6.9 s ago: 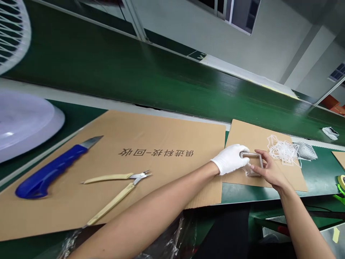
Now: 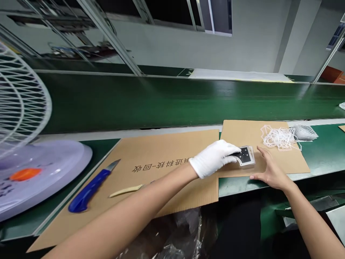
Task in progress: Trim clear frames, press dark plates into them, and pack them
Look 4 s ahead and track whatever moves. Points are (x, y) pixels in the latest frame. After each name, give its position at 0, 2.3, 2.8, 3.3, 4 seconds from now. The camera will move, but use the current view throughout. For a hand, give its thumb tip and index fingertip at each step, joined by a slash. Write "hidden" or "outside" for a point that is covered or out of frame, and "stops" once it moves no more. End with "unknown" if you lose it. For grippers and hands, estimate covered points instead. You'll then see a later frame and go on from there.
left hand: (241, 159)/(241, 159) outside outside outside unknown
right hand: (249, 177)/(257, 147) outside outside outside outside

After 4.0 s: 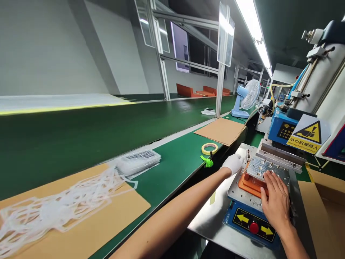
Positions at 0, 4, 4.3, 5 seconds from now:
white foam pouch: hidden hidden outside (13, 177)
perforated metal cover plate: (267, 171) hidden (222, 197) (222, 197)

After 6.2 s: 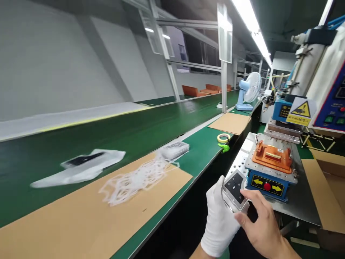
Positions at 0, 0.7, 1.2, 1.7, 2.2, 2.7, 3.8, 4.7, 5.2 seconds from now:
clear plastic frame: (235, 194) (272, 152) (272, 152) (276, 153) (276, 153) hidden hidden hidden hidden
dark plate with white border: (236, 189) (274, 149) (272, 149) (276, 151) (276, 151) hidden hidden hidden hidden
perforated metal cover plate: (240, 163) (240, 163) (240, 163) (239, 163) (263, 152) (275, 154) (278, 154) stops
left hand: (243, 200)/(221, 177) (241, 184)/(240, 175) (239, 186)/(243, 172) (245, 172)/(238, 162) (257, 159)/(263, 148) (270, 159)/(270, 155) (286, 156)/(286, 149) stops
right hand: (241, 208)/(242, 191) (276, 152)/(274, 147) (275, 159)/(272, 152) (289, 166)/(292, 160) (284, 164)/(288, 158) (283, 165)/(286, 159) (284, 165)/(288, 156) stops

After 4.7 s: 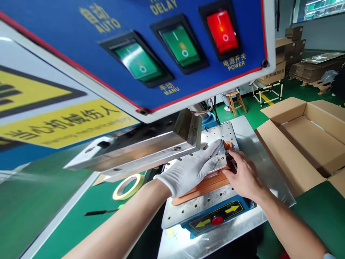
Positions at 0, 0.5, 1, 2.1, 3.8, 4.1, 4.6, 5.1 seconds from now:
perforated metal cover plate: (210, 159) (211, 158) (192, 166) (167, 169) hidden (205, 161) (177, 173) (168, 175)
left hand: (218, 157)/(220, 142) (219, 158)/(221, 141) (160, 174)/(170, 161) (156, 185)/(166, 178) unknown
right hand: (226, 169)/(226, 151) (226, 169)/(227, 150) (223, 170)/(215, 155) (181, 182)/(179, 167) (228, 168)/(224, 151) (226, 174)/(225, 151) (162, 190)/(161, 179) (156, 190)/(162, 179)

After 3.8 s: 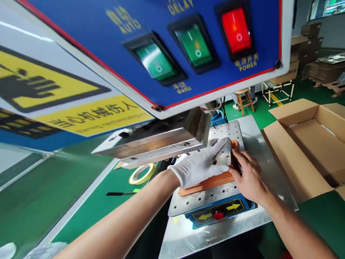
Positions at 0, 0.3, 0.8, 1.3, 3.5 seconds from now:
perforated metal cover plate: hidden (213, 158) (191, 164) (183, 165) (179, 167)
right hand: (233, 167)/(230, 150) (230, 173)/(230, 151) (170, 182)/(171, 171) (166, 181)/(172, 172) (162, 183)/(168, 173)

